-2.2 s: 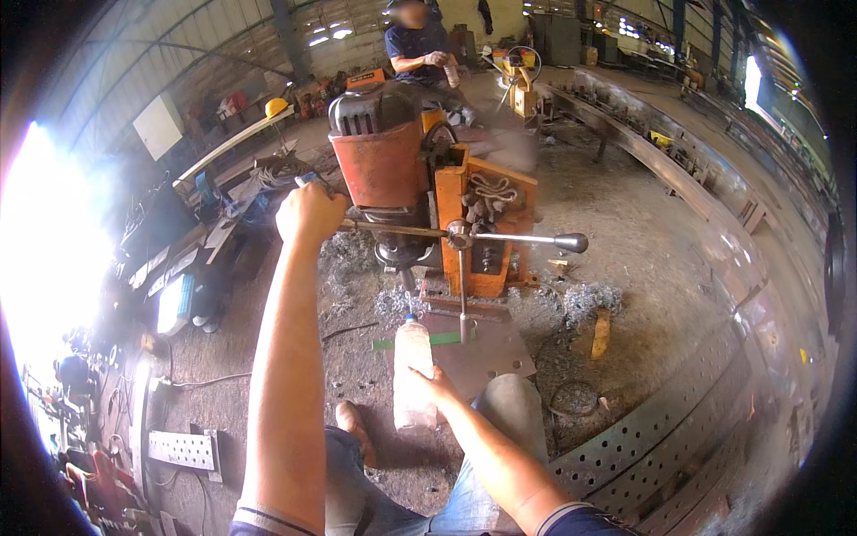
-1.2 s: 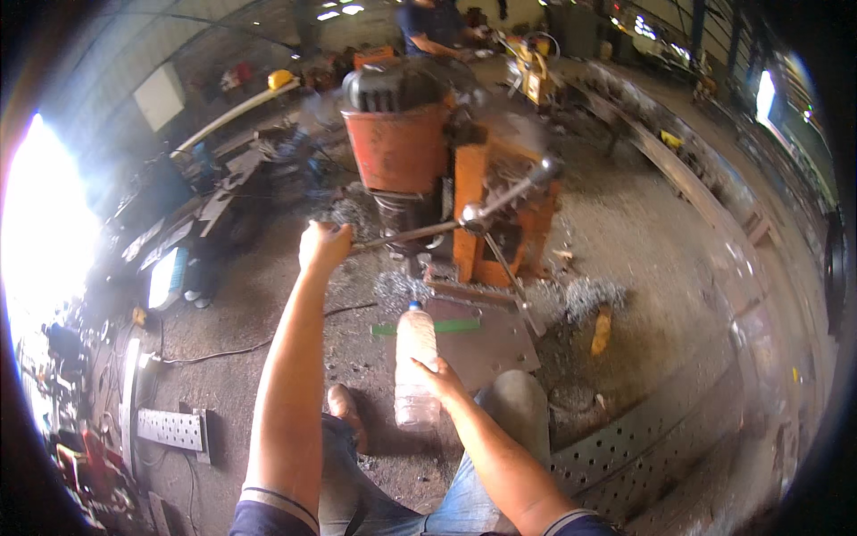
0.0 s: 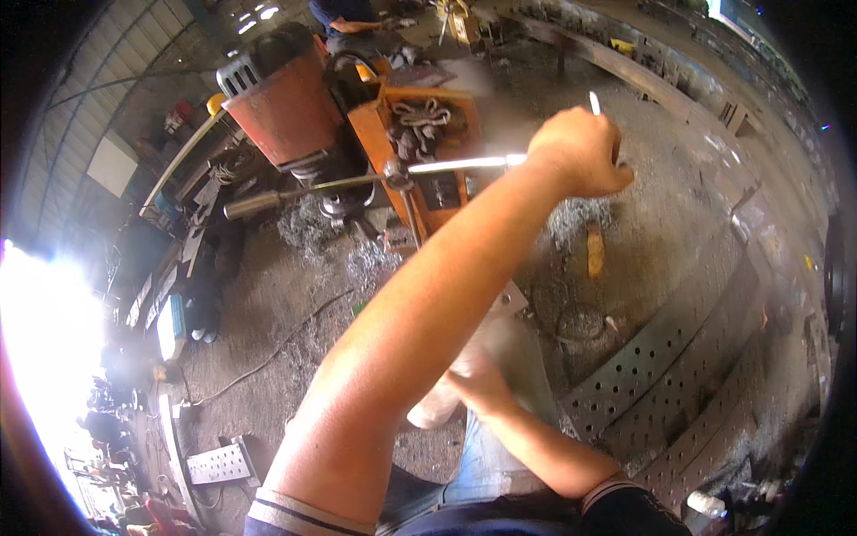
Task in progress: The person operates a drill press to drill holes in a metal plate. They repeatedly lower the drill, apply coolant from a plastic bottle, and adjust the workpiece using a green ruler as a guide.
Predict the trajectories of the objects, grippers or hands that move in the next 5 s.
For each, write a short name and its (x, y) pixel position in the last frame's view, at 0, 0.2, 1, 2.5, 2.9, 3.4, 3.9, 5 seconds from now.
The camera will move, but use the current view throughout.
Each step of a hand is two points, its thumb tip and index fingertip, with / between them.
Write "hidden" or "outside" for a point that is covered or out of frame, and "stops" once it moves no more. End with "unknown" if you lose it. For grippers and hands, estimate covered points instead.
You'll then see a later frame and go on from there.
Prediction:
clear plastic bottle with blue cap: (442, 397) (582, 356) (630, 413) hidden hidden hidden hidden hidden
green ruler: (415, 290) (415, 290) (415, 290) (415, 290) (415, 290) (415, 290) (409, 292) (376, 305)
white cigarette: (595, 103) (586, 93) (608, 149) outside (547, 42) (536, 31) (448, 5) outside
left hand: (622, 176)/(604, 162) (616, 160)/(600, 151) (612, 206)/(608, 202) (435, 5)/outside (586, 110)/(573, 89) (590, 94)/(572, 81) (513, 38)/(508, 34) (491, 23)/(490, 25)
right hand: (434, 372)/(444, 337) (552, 389)/(569, 355) (619, 417)/(629, 418) (509, 265)/(516, 252) (419, 325)/(428, 319) (431, 313)/(432, 290) (444, 279)/(443, 268) (405, 305)/(409, 305)

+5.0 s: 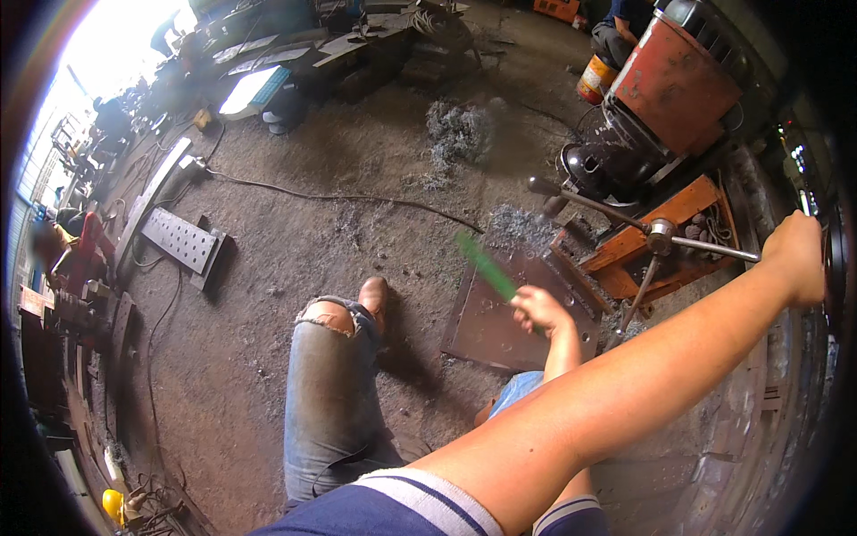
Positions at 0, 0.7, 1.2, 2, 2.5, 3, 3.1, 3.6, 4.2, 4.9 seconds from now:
green ruler: (490, 269) (470, 270) (509, 292) (515, 275) (504, 235) (471, 253) (477, 274) (490, 298) (505, 326) (505, 326)
three-spoke steel drill feed handle: (660, 236) (662, 236) (666, 238) (673, 242) (672, 241) (669, 240) (668, 240) (660, 235) (647, 231) (637, 228)
left hand: (803, 273)/(799, 265) (806, 276)/(800, 268) (812, 287)/(804, 277) (808, 301)/(806, 289) unknown
right hand: (513, 296)/(514, 297) (489, 307)/(490, 302) (499, 334)/(508, 321) (487, 299)/(514, 287) (484, 260)/(503, 245) (470, 287)/(479, 260) (480, 305)/(490, 277) (506, 337)/(516, 315) (646, 259)/(631, 258) (637, 331)/(634, 340)

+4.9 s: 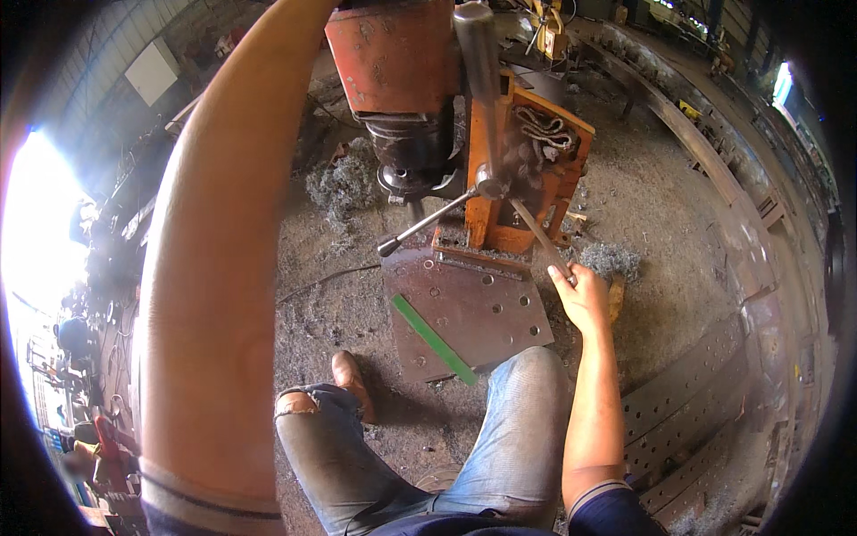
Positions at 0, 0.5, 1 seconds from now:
orange magnetic drill press: (455, 134) (470, 145) (438, 167)
three-spoke steel drill feed handle: (491, 181) (476, 184) (508, 170)
right hand: (553, 270)/(560, 278) (544, 296)/(556, 310) (603, 172)/(607, 162)

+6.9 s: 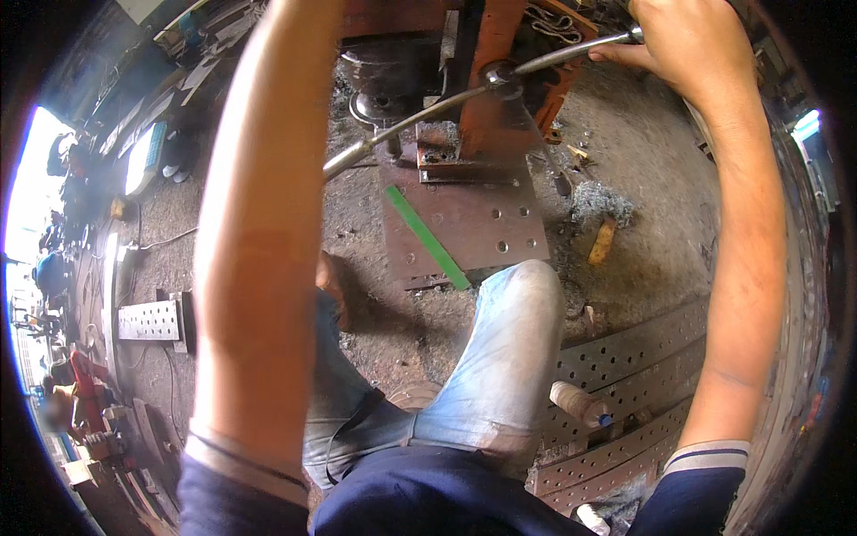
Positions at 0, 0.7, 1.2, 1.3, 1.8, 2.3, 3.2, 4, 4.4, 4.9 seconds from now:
clear plastic bottle with blue cap: (580, 403) (580, 403) (580, 403) (580, 403) (580, 403) (580, 403) (580, 402) (650, 299) (407, 296) (406, 288)
orange magnetic drill press: (455, 74) (437, 48) stops
white cigarette: hidden (481, 152) (435, 245) (396, 256) (285, 272) (294, 266) (301, 264) (307, 260) (301, 275) (321, 268)
right hand: (619, 59)/(684, 45) (607, 57)/(663, 35) (588, 35)/(627, 1) (577, 23)/outside outside (382, 35)/outside (565, 398)/(567, 407) (667, 311)/(641, 282) (435, 256)/(412, 263) (412, 262)/(413, 273)

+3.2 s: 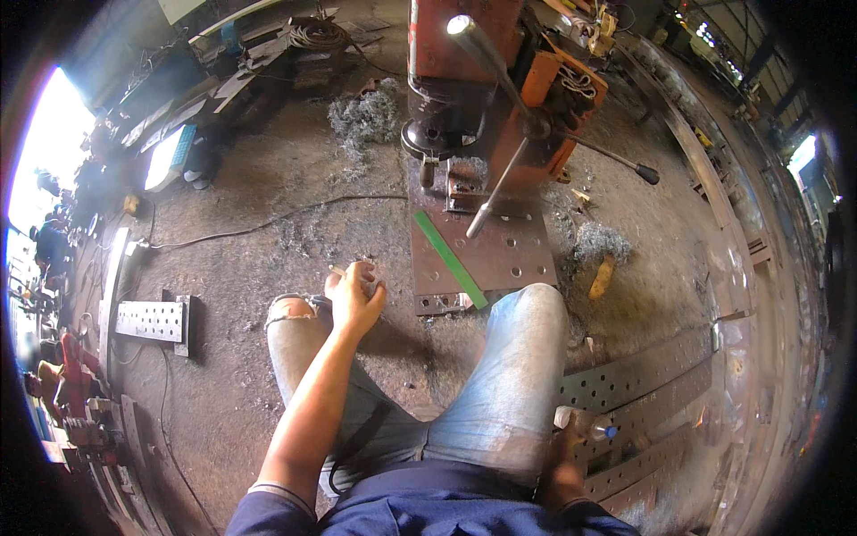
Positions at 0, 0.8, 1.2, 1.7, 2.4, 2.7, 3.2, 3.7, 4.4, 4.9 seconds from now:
clear plastic bottle with blue cap: (583, 423) (648, 311) (443, 299) (433, 301) stops
white cigarette: (336, 271) (341, 268) (336, 280) (352, 278) (360, 278) stops
left hand: (380, 285)/(370, 268) (380, 284)/(369, 269) (380, 293)/(370, 275) (389, 300)/(380, 284) (395, 301)/(387, 285) stops
right hand: (567, 421)/(569, 430) (663, 321)/(639, 300) (466, 268)/(441, 277) (438, 279)/(434, 293) (443, 279)/(440, 293) (446, 277)/(442, 290) (444, 275)/(444, 285) stops

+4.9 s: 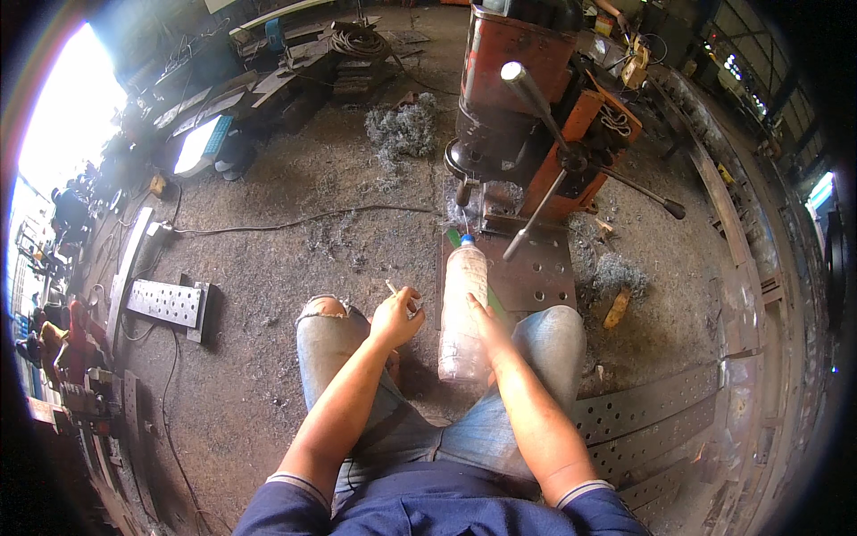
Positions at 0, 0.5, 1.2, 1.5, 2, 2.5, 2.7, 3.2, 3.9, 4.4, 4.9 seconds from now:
clear plastic bottle with blue cap: (463, 312) (474, 298) (475, 302) (465, 310) (462, 316) (461, 316) (462, 317) (452, 310) (457, 303) (462, 303) (466, 308)
left hand: (422, 313)/(415, 299) (422, 313)/(416, 299) (427, 314)/(418, 298) (425, 314)/(418, 300) (424, 315)/(418, 301) (424, 315)/(417, 302) (423, 315)/(418, 302) (412, 310)/(411, 297) (421, 155)/(416, 145) (476, 23)/(469, 16) (530, 49)/(510, 39)
right hand: (469, 295)/(468, 300) (479, 291)/(485, 295) (481, 293)/(480, 292) (472, 295)/(466, 299) (468, 296)/(465, 305) (467, 296)/(466, 305) (466, 298)/(469, 306) (451, 294)/(457, 293) stops

